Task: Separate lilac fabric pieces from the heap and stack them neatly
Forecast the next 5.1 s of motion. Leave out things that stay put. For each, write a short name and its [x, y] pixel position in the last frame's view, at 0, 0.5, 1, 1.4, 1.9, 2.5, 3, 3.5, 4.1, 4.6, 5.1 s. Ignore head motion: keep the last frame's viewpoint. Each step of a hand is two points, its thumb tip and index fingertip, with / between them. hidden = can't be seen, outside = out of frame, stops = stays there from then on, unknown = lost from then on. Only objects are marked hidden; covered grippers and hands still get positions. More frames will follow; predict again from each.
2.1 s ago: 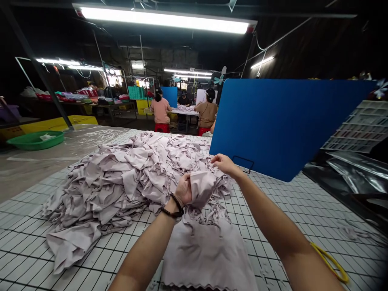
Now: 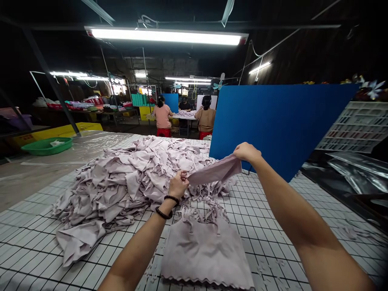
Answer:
lilac fabric piece: [215, 171] [215, 187] [211, 189] [202, 193] [200, 194] [202, 194] [202, 198] [201, 201] [200, 199] [206, 198] [204, 199]
left hand: [187, 181]/[187, 173] [185, 179]/[185, 167] [185, 176]/[183, 167] [195, 177]/[192, 170] [198, 176]/[193, 172] [196, 177]/[192, 172] [202, 187]/[200, 178] [204, 191]/[202, 177] [199, 186]/[202, 179] [189, 183]/[189, 175] [183, 185]/[185, 183]
right hand: [235, 156]/[235, 155] [237, 174]/[240, 173] unknown

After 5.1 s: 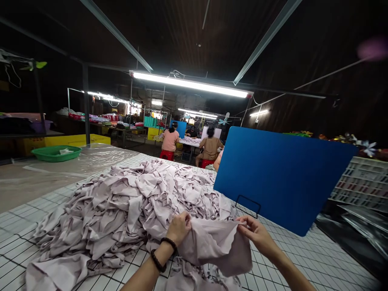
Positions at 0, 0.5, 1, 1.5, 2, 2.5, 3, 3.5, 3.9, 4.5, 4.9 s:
lilac fabric piece: [213, 244] [215, 238] [219, 241] [218, 242] [214, 246] [213, 243] [211, 251] [210, 247] [214, 244] outside [218, 281]
left hand: [189, 221]/[191, 219] [192, 219]/[195, 210] [190, 225]/[192, 218] [182, 226]/[190, 216] [187, 213]/[189, 214] [187, 220]/[192, 215] [183, 228]/[190, 225] [186, 222]/[186, 224] [190, 220]/[187, 221] outside [186, 254]/[183, 254]
right hand: [240, 225]/[239, 227] [240, 215]/[242, 215] [244, 216]/[240, 209] [242, 215]/[239, 208] [248, 234]/[246, 234] [243, 233]/[247, 233] [240, 239]/[244, 238] [245, 242]/[243, 236] [249, 240]/[247, 238] outside [264, 286]/[258, 282]

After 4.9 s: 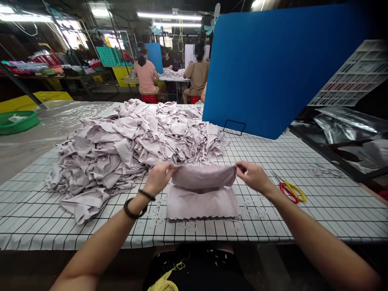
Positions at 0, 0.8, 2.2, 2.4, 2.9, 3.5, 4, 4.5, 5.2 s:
lilac fabric piece: [204, 177] [203, 186] [200, 194] [204, 193] [206, 195] [202, 195] [202, 193] [206, 193] [208, 193]
left hand: [176, 169]/[175, 170] [177, 193]/[179, 191] [193, 189]/[183, 175] [201, 193]/[188, 173] [201, 184]/[202, 174] [221, 188]/[223, 178] [222, 187]/[223, 179] [216, 170]/[218, 175] [213, 171]/[216, 170]
right hand: [236, 171]/[233, 170] [237, 195]/[233, 195] [206, 184]/[209, 170] [218, 187]/[220, 172] [224, 200]/[223, 185] [215, 161]/[217, 163] [222, 140]/[220, 143] [220, 170]/[213, 165] [218, 171]/[219, 174]

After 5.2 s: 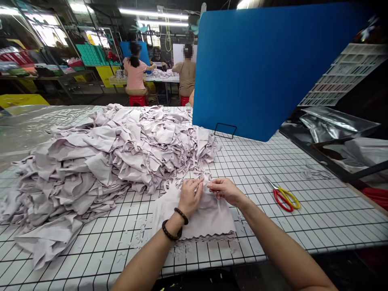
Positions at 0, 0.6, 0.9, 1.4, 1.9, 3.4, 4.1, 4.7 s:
lilac fabric piece: [198, 213] [199, 213] [200, 213] [199, 214] [199, 215] [189, 217] [186, 223] [186, 226]
left hand: [203, 186]/[206, 184] [210, 204]/[209, 201] [210, 202]/[208, 201] [210, 202]/[207, 202] [211, 203]/[207, 204] [177, 191]/[175, 184] [173, 186]/[183, 188] [171, 181]/[178, 179]
right hand: [209, 186]/[210, 188] [212, 197]/[212, 197] [212, 198]/[213, 198] [209, 196]/[210, 199] [209, 200]/[211, 203] [182, 173]/[184, 173] [181, 192]/[178, 190] [176, 201]/[178, 201]

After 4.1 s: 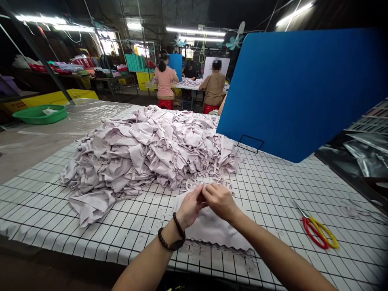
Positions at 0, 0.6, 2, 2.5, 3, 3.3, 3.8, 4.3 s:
left hand: [200, 185]/[208, 189] [197, 180]/[203, 180] [204, 208]/[202, 206] [204, 207]/[201, 206] [198, 210]/[197, 195] [199, 210]/[193, 194] [197, 181]/[194, 172] [196, 152]/[198, 155]
right hand: [206, 193]/[202, 191] [202, 200]/[202, 201] [210, 204]/[211, 206] [206, 204]/[207, 206] [216, 204]/[212, 193] [220, 192]/[216, 184] [204, 152]/[207, 149] unknown

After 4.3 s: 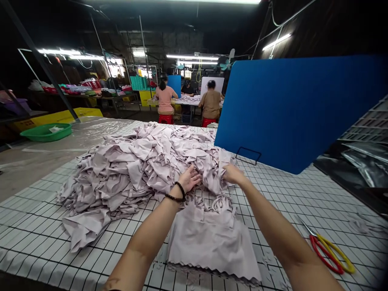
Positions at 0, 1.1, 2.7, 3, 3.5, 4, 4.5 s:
lilac fabric piece: hidden [228, 185] [231, 169] [236, 174] [222, 193] [222, 193] [220, 188]
left hand: [194, 165]/[196, 168] [229, 186]/[227, 175] [222, 181]/[215, 173] [229, 191]/[226, 184] [205, 179]/[206, 178] [201, 174]/[205, 170] [203, 169]/[200, 169]

